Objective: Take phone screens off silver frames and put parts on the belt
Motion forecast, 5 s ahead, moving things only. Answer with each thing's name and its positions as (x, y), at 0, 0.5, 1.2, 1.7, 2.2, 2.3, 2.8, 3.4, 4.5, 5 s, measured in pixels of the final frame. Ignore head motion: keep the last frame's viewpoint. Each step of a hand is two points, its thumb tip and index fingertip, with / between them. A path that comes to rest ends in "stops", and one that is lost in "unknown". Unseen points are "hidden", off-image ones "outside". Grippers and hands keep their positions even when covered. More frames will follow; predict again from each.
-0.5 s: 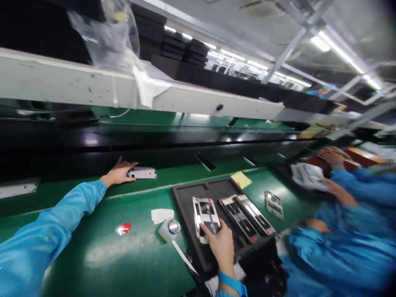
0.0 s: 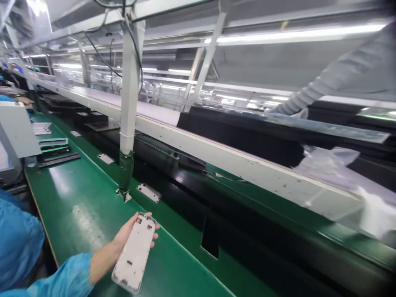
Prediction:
silver phone frame: (134, 252) (131, 291) (134, 270) (125, 270) outside outside (157, 287) (157, 270) (141, 295) (158, 280)
phone screen panel: outside (169, 242) (176, 233) (180, 237) outside outside outside outside hidden (194, 289)
left hand: (143, 211)/(155, 216) (150, 244)/(173, 251) (163, 248)/(173, 234) (165, 222)/(173, 227) (185, 244)/(213, 274) (186, 243)/(214, 271) (182, 224)/(197, 230) (178, 219)/(192, 222) (165, 229)/(188, 232) (188, 242)/(197, 238)

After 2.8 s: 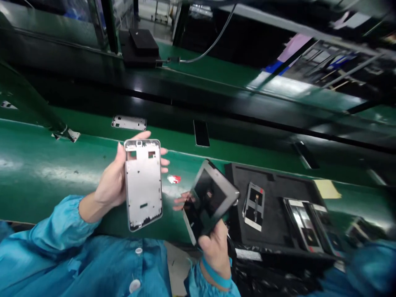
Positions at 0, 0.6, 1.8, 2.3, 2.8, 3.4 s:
silver phone frame: hidden (127, 169) hidden (151, 191) (132, 193) (118, 195)
phone screen panel: (209, 201) (166, 205) hidden (160, 185) (152, 177) (128, 186)
left hand: (125, 139)/(151, 135) (113, 136)/(139, 129) (71, 169)/(126, 146) (134, 158)/(148, 144) unknown
right hand: (202, 235)/(191, 198) (170, 242)/(169, 200) unknown

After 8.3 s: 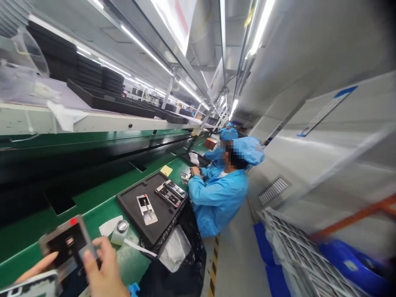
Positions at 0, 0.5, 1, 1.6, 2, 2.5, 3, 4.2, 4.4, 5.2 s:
phone screen panel: (69, 254) (23, 285) (35, 281) (38, 281) (41, 284) outside (4, 296) outside outside outside
right hand: (88, 254)/(89, 245) (45, 269)/(40, 253) (36, 274)/(45, 268) (54, 255)/(61, 255) (62, 252)/(61, 263) (60, 271)/(71, 275) unknown

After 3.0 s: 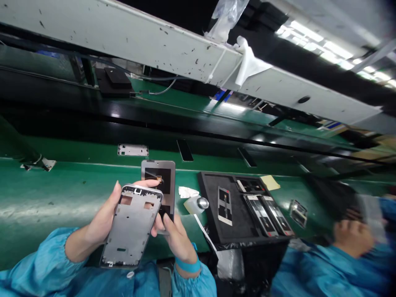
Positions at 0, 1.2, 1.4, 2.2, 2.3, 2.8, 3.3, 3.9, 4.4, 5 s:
silver phone frame: (132, 226) (121, 191) (121, 191) (136, 192) (138, 195) (142, 196) (146, 223) (154, 225) (136, 189) (135, 188)
phone screen panel: (159, 190) (152, 212) (148, 211) (145, 193) (147, 191) (147, 188) (146, 223) (154, 225) (136, 189) (135, 188)
left hand: (119, 178)/(158, 181) (97, 156)/(123, 143) (100, 158)/(124, 144) (136, 170)/(141, 159) (142, 175)/(143, 163) (150, 177)/(152, 165) (137, 178)/(164, 191) (156, 191)/(168, 194) (133, 153)/(142, 158) (131, 151)/(135, 150)

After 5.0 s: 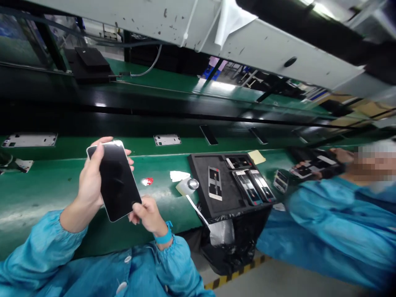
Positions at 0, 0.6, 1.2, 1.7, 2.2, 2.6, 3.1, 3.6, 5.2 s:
silver phone frame: (116, 181) (112, 170) (145, 137) hidden hidden hidden hidden hidden hidden
phone screen panel: (116, 181) (112, 170) (145, 137) (158, 143) hidden hidden hidden hidden hidden
silver phone frame: (167, 140) (167, 140) (167, 140) (167, 140) (177, 138) (118, 207) (142, 197) (145, 206) (123, 193)
phone screen panel: (215, 183) (215, 183) (216, 180) (213, 179) (226, 182) (164, 184) (145, 175) (153, 183) (184, 187)
left hand: (105, 141)/(111, 140) (63, 133)/(102, 137) (146, 107)/(149, 108) (170, 129)/(166, 120) (179, 133)/(174, 121) (109, 164)/(139, 162) (133, 209)/(145, 181) (142, 226)/(151, 186) (92, 148)/(131, 147)
right hand: (130, 207)/(129, 224) (107, 213)/(114, 216) (224, 178)/(219, 181) (220, 179)/(224, 181) (229, 178)/(223, 185) (173, 179)/(168, 192) (155, 184)/(156, 163) (164, 180)/(160, 185) (180, 212)/(165, 185)

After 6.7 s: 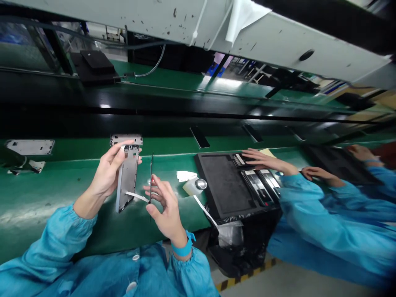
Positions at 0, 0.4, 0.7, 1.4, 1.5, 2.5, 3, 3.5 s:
silver phone frame: (127, 178) (131, 182) (135, 183) (145, 182) (131, 184) (141, 217) (130, 199) (128, 186)
phone screen panel: (151, 179) (149, 178) (142, 177) (146, 180) (136, 179) (141, 217) (130, 199) (128, 186)
left hand: (126, 147)/(132, 141) (126, 158)/(131, 149) (136, 164)/(137, 153) (114, 170)/(124, 144) (110, 165)/(120, 144) (141, 189)/(158, 185) (125, 164)/(137, 157) (115, 154)/(122, 141)
right hand: (147, 207)/(151, 175) (145, 206)/(148, 175) (135, 207)/(142, 173) (140, 195)/(139, 171) (131, 196)/(134, 175) (151, 190)/(147, 202) (153, 195)/(139, 202) (138, 210)/(143, 221)

